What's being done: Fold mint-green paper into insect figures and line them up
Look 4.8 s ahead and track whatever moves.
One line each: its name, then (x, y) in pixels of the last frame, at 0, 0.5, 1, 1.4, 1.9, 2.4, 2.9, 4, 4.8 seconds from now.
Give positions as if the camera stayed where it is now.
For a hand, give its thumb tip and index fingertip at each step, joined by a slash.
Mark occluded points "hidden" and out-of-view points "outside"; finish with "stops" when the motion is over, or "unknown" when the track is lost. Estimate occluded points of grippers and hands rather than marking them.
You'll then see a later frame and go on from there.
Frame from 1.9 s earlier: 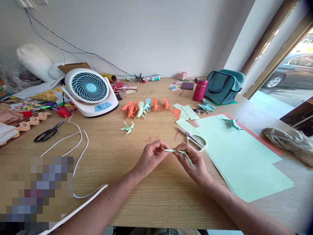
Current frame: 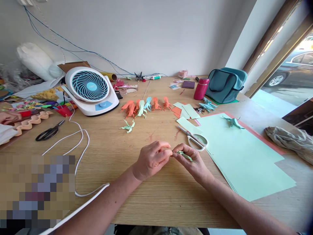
left hand: (166, 153)/(171, 156) (167, 154)/(171, 156) (169, 154)/(174, 156) (169, 150)/(171, 152) (171, 153)/(169, 152) (170, 154)/(170, 152) (173, 156)/(169, 152) stops

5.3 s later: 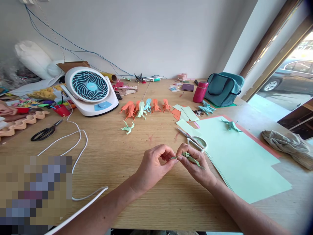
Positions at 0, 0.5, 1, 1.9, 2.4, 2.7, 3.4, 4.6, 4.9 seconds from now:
left hand: (179, 158)/(173, 160) (178, 158)/(175, 159) (175, 156)/(173, 157) (175, 156)/(175, 158) (172, 156)/(175, 158) (173, 156)/(175, 159) (174, 156)/(174, 157) (170, 155)/(176, 157) (169, 156)/(175, 157)

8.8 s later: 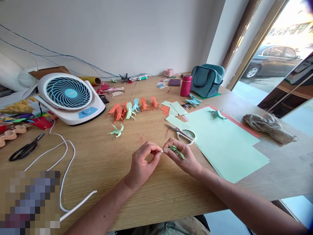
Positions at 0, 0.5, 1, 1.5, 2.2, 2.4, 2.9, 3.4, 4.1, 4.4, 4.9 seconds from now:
left hand: (159, 152)/(162, 154) (158, 153)/(162, 153) (161, 153)/(161, 154) (160, 151)/(162, 153) (161, 150)/(161, 153) (161, 151)/(162, 152) (161, 150)/(161, 154) (160, 151)/(160, 155) (160, 150)/(163, 146) (162, 150)/(161, 153) (162, 150)/(161, 153)
right hand: (164, 151)/(164, 153) (164, 152)/(163, 153) (164, 151)/(164, 153) (165, 150)/(165, 152) (164, 149)/(165, 151) (164, 149)/(166, 151) (164, 146)/(166, 150) (164, 147)/(165, 151) (167, 143)/(168, 148) (164, 147)/(165, 151) (163, 149)/(166, 151)

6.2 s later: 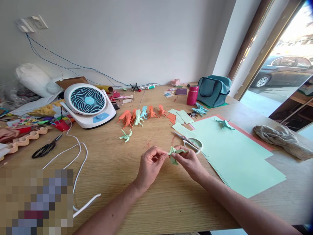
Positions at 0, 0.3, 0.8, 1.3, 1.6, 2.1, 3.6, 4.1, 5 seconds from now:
mint-green paper insect: (174, 153) (171, 152) (168, 153) (168, 153) (168, 154) (168, 155) (168, 164) (170, 153) (170, 152)
left hand: (168, 154)/(167, 157) (164, 151)/(164, 153) (170, 154)/(165, 159) (169, 155)/(162, 160) (168, 156)/(163, 161) (167, 156)/(164, 159) (171, 164)/(170, 161) (154, 142)/(159, 146) (161, 147)/(165, 152)
right hand: (172, 155)/(174, 155) (172, 156)/(172, 160) (168, 158)/(172, 158) (170, 157)/(173, 160) (171, 156)/(172, 160) (171, 157)/(171, 160) (171, 164)/(169, 164) (171, 153)/(173, 153) (172, 151)/(173, 153)

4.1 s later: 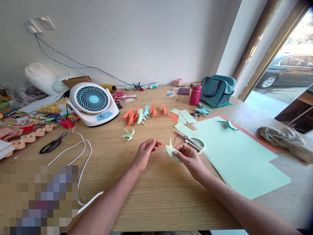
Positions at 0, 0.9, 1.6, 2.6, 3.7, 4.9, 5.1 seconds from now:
left hand: (156, 140)/(161, 145) (164, 146)/(167, 150) (171, 153)/(172, 151) (173, 153)/(164, 147) (169, 153)/(162, 145) (129, 138)/(133, 137) (130, 136)/(132, 132)

